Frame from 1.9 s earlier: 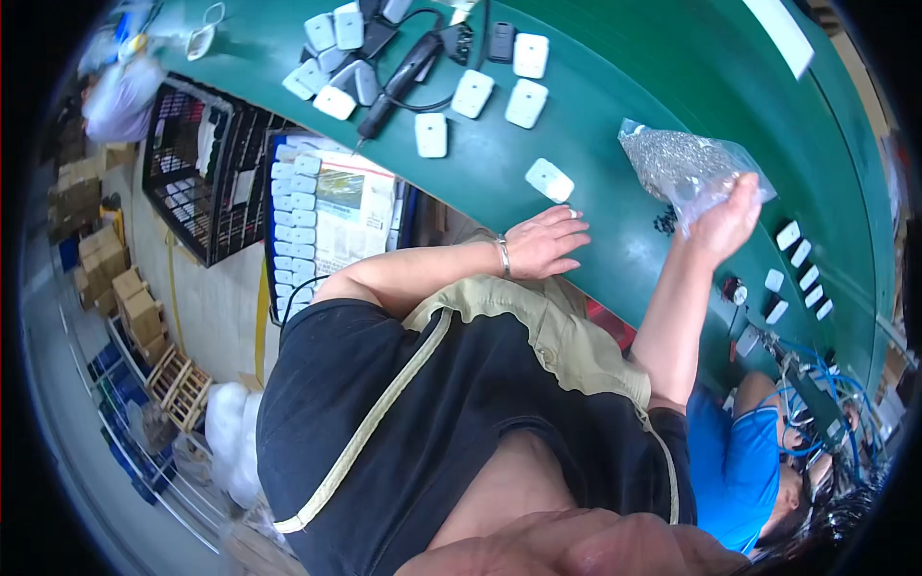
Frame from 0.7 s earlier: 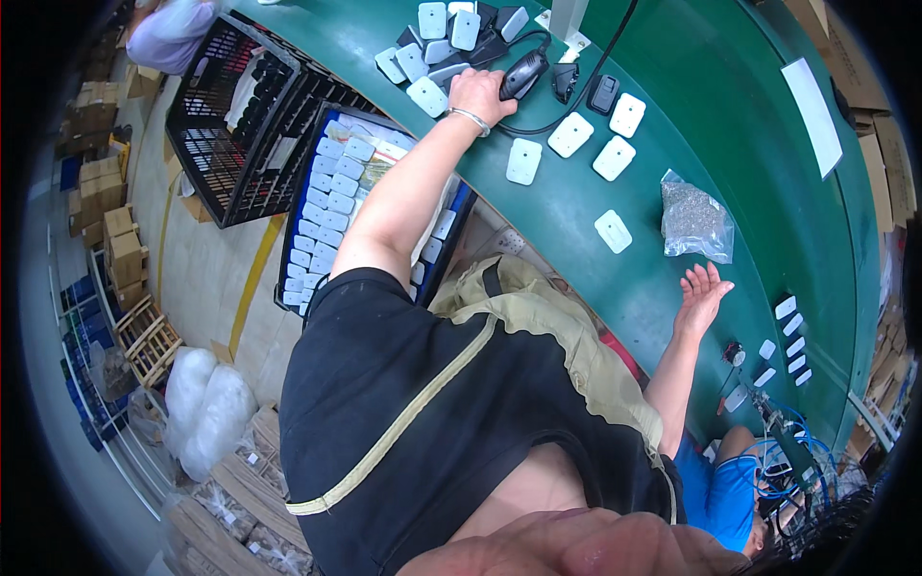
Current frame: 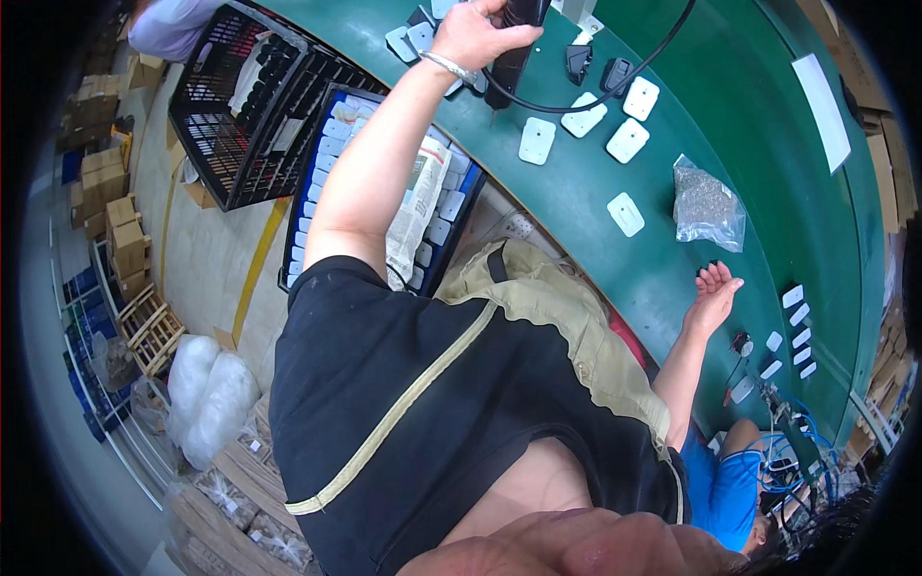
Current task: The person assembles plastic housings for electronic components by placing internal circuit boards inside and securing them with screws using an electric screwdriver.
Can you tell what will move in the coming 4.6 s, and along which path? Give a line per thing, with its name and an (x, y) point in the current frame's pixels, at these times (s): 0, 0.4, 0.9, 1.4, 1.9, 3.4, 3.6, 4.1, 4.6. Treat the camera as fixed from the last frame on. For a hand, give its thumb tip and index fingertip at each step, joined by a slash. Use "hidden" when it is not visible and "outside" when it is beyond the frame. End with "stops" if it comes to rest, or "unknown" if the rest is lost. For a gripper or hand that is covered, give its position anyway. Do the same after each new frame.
clear plastic bag of screws: (707, 206) (707, 206) (707, 206) (707, 206) (730, 225) (720, 226) (722, 226) (724, 230) (715, 225)
black corded electric screwdriver: (514, 43) (671, 53) (683, 200) (615, 103) (706, 208) (677, 205) stops
left hand: (542, 35)/(532, 9) (692, 71)/(686, 5) (894, 172)/(877, 120) (651, 180)/(656, 93) (697, 247)/(703, 197) (677, 234)/(684, 199) (680, 236)/(686, 194) (678, 245)/(686, 203) (672, 236)/(680, 196)
right hand: (747, 280)/(724, 263) (695, 224)/(736, 181) (757, 212)/(771, 174) (678, 235)/(667, 234) (713, 245)/(702, 247) (673, 238)/(668, 232) (673, 236)/(668, 231) (679, 240)/(671, 237) (669, 239)/(663, 239)

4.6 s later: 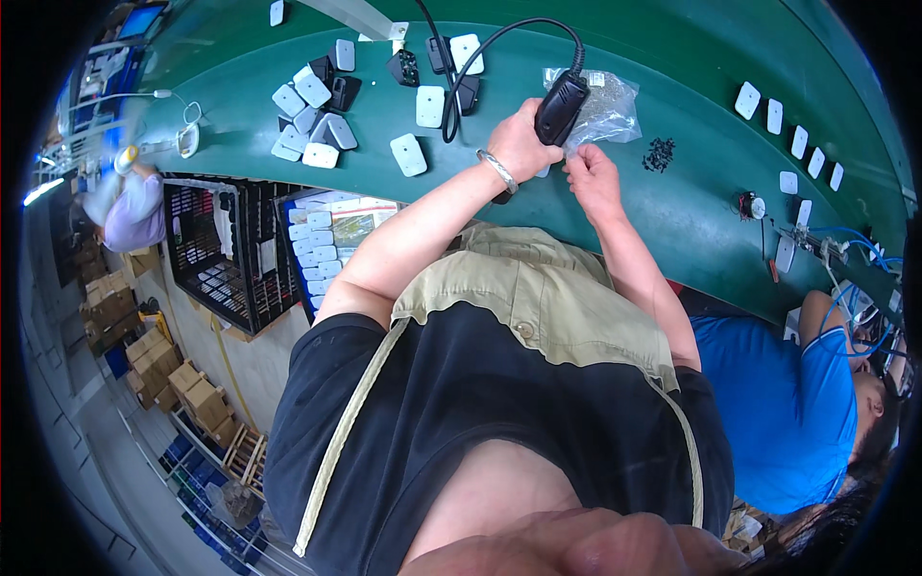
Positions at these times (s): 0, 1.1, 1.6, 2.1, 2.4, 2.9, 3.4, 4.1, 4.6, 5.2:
clear plastic bag of screws: (604, 108) (601, 107) (587, 98) stops
black corded electric screwdriver: (555, 117) (538, 126) (520, 114) (506, 107) (491, 89) (589, 180) (668, 227) (706, 175) (707, 198) (719, 250)
left hand: (566, 152)/(550, 110) (566, 146)/(550, 115) (542, 135)/(530, 114) (539, 133)/(515, 105) (545, 129)/(524, 72) (609, 244)/(607, 175) (661, 269)/(676, 219) (685, 262)/(693, 219) (669, 229)/(683, 188) (699, 82)/(690, 57)
right hand: (576, 155)/(574, 158) (575, 164)/(570, 157) (555, 184)/(554, 147) (627, 185)/(631, 171) (585, 215)/(606, 161) (559, 231)/(605, 170) (648, 279)/(648, 220) (692, 219)/(695, 165) (658, 187)/(711, 175) (694, 255)/(723, 220)

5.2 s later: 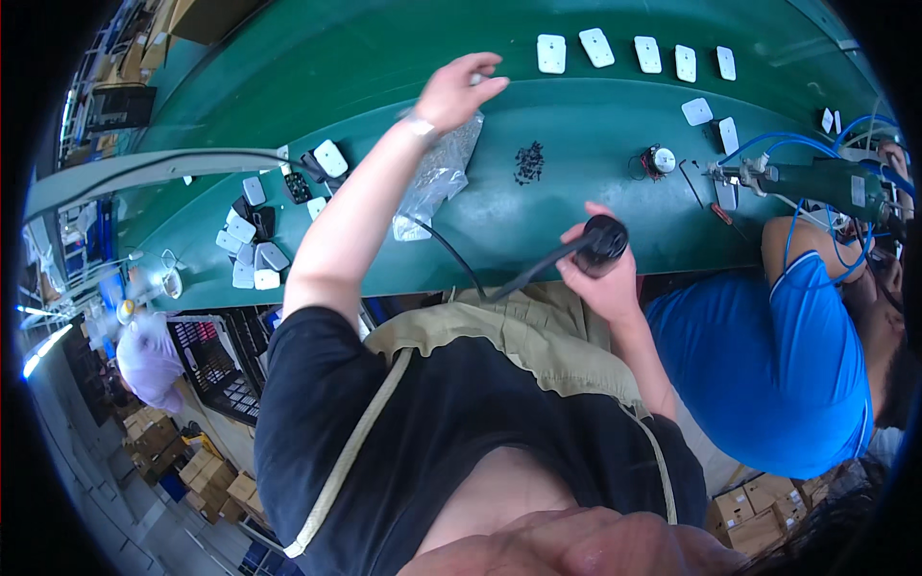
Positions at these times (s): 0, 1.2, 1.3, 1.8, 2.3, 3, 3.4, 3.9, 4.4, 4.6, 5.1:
black corded electric screwdriver: (599, 246) (597, 254) (600, 253) (602, 245) (603, 237) (593, 235) (594, 232) (596, 233) (594, 238) (582, 237) (576, 239)
white-faced plastic housing: (550, 53) (586, 123) stops
white-faced plastic housing: (596, 48) (596, 48) (596, 48) (596, 48) (588, 49) (646, 129) stops
white-faced plastic housing: (648, 55) (648, 55) (648, 55) (648, 55) (648, 55) (648, 55) (648, 55) (620, 50) (596, 48) (557, 98) (546, 106)
left hand: (512, 85)/(502, 63) (590, 128)/(587, 111) (595, 128)/(589, 111) (585, 73)/(560, 44) (583, 55)/(571, 36) (646, 140)/(652, 123) (641, 136)/(645, 120) (613, 58)/(602, 37) (595, 58)/(589, 34) (555, 108)/(556, 87) (550, 117)/(547, 88)
right hand: (570, 264)/(595, 212) (574, 275)/(594, 213) (575, 273)/(596, 211) (578, 265)/(599, 203) (580, 259)/(601, 202) (572, 257)/(592, 201) (574, 254)/(596, 198) (577, 254)/(597, 200) (573, 258)/(596, 203) (563, 259)/(583, 202) (559, 263)/(576, 205)

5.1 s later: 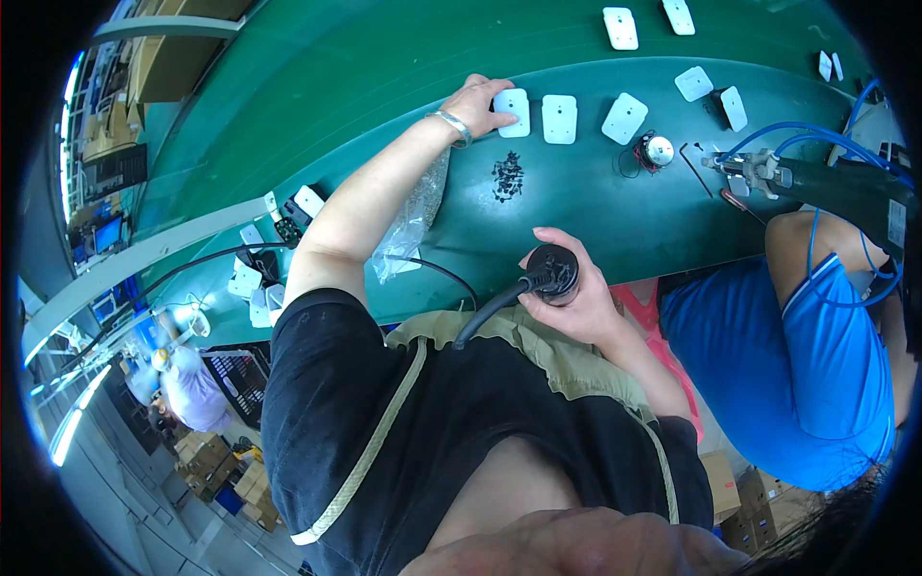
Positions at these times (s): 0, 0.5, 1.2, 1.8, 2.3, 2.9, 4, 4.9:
black corded electric screwdriver: (552, 274) (588, 263) (528, 309) (521, 319) (533, 302) (613, 271) (517, 330) (536, 329)
white-faced plastic housing: (621, 29) (616, 32) (528, 189) (563, 194) stops
white-faced plastic housing: (678, 16) (678, 16) (678, 16) (678, 16) (678, 16) (647, 15) (505, 223) (514, 229)
left hand: (521, 120)/(515, 86) (630, 36)/(600, 5) (536, 184)/(536, 152) (572, 198)/(571, 165) (568, 197)/(564, 154) (659, 22)/outside (510, 227)/(520, 192) (494, 347)/(535, 301)
right hand: (536, 302)/(548, 235) (567, 288)/(587, 224) (516, 336)/(519, 270) (511, 346)/(514, 283) (526, 330)/(529, 265) (592, 299)/(606, 245) (507, 356)/(506, 298) (514, 361)/(526, 305)

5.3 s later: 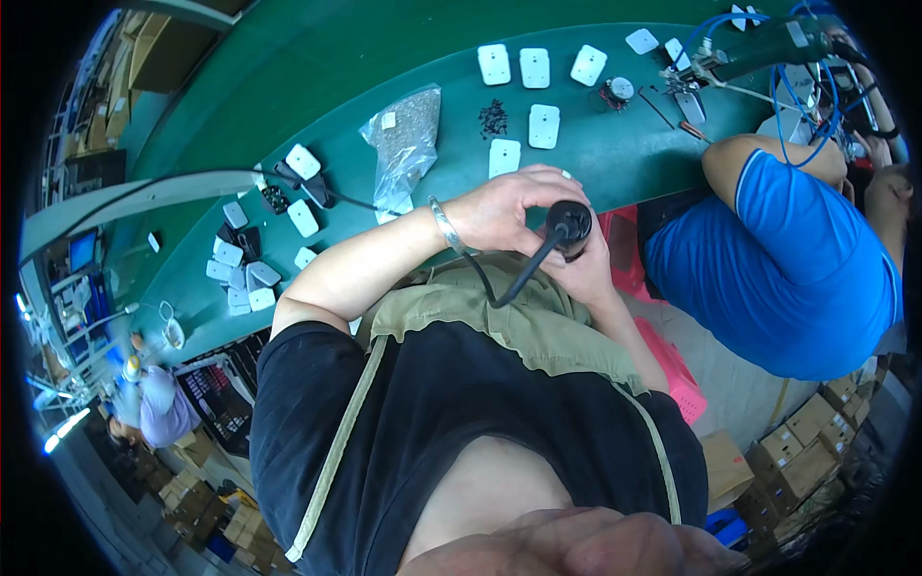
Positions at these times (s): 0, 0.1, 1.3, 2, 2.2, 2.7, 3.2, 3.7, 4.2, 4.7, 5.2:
black corded electric screwdriver: (568, 230) (588, 242) (589, 231) (521, 229) (516, 218) (494, 217) (483, 212) (443, 252) (407, 224) (410, 210) (467, 242)
round silver component with wires: (618, 91) (618, 91) (484, 37) (352, 261) (360, 239) (331, 255) stops
left hand: (562, 268)/(594, 214) (574, 199)/(603, 164) (488, 50)/(498, 22) (365, 264)/(351, 242) (377, 243)/(362, 221) (424, 267)/(406, 227) (314, 200)/(304, 184) (342, 134)/(321, 113) (367, 252)/(350, 209) (412, 238)/(400, 172) (452, 288)/(428, 216)
right hand: (542, 251)/(566, 203) (557, 258)/(580, 223) (561, 264)/(568, 215) (529, 231)/(517, 171) (537, 194)/(511, 151) (499, 198)/(492, 144) (468, 217)/(471, 183) (450, 284)/(425, 234) (384, 214)/(390, 185) (396, 240)/(407, 211) (460, 258)/(469, 208)

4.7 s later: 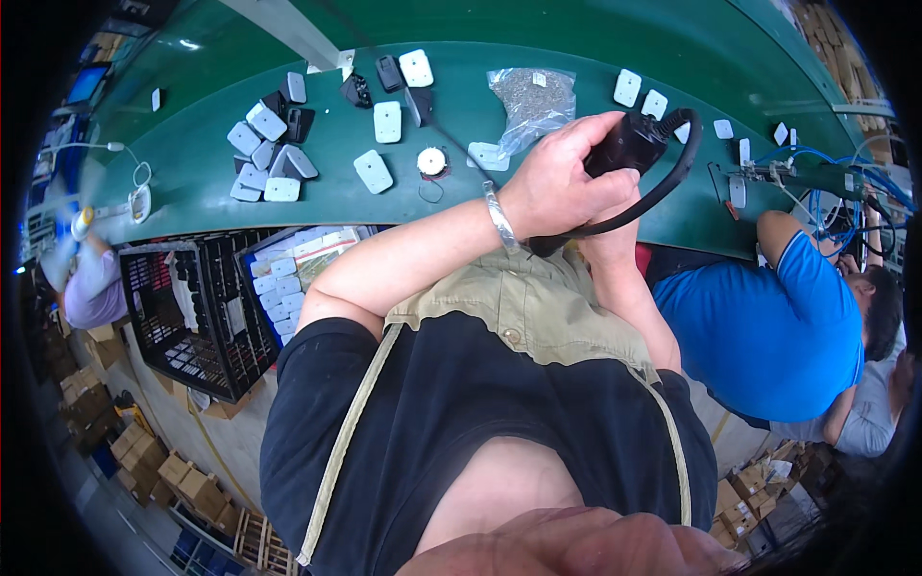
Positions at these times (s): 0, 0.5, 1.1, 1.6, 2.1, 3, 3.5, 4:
black corded electric screwdriver: (617, 158) (637, 209) (664, 205) (644, 197) (639, 186) (662, 164) (649, 159) (691, 171)
left hand: (636, 181)/(630, 126) (629, 239)/(635, 172) (427, 194)/(423, 188) (449, 176)/(446, 168) (449, 168)/(445, 163) (441, 168)/(437, 162) (488, 205)/(493, 202) (521, 172)/(529, 170)
right hand: (576, 176)/(588, 158) (602, 221)/(625, 184) (695, 187)/(675, 155) (675, 177)/(652, 145) (678, 165)/(648, 131) (695, 141)/(678, 111) (698, 133)/(673, 109) (779, 185)/(749, 125)

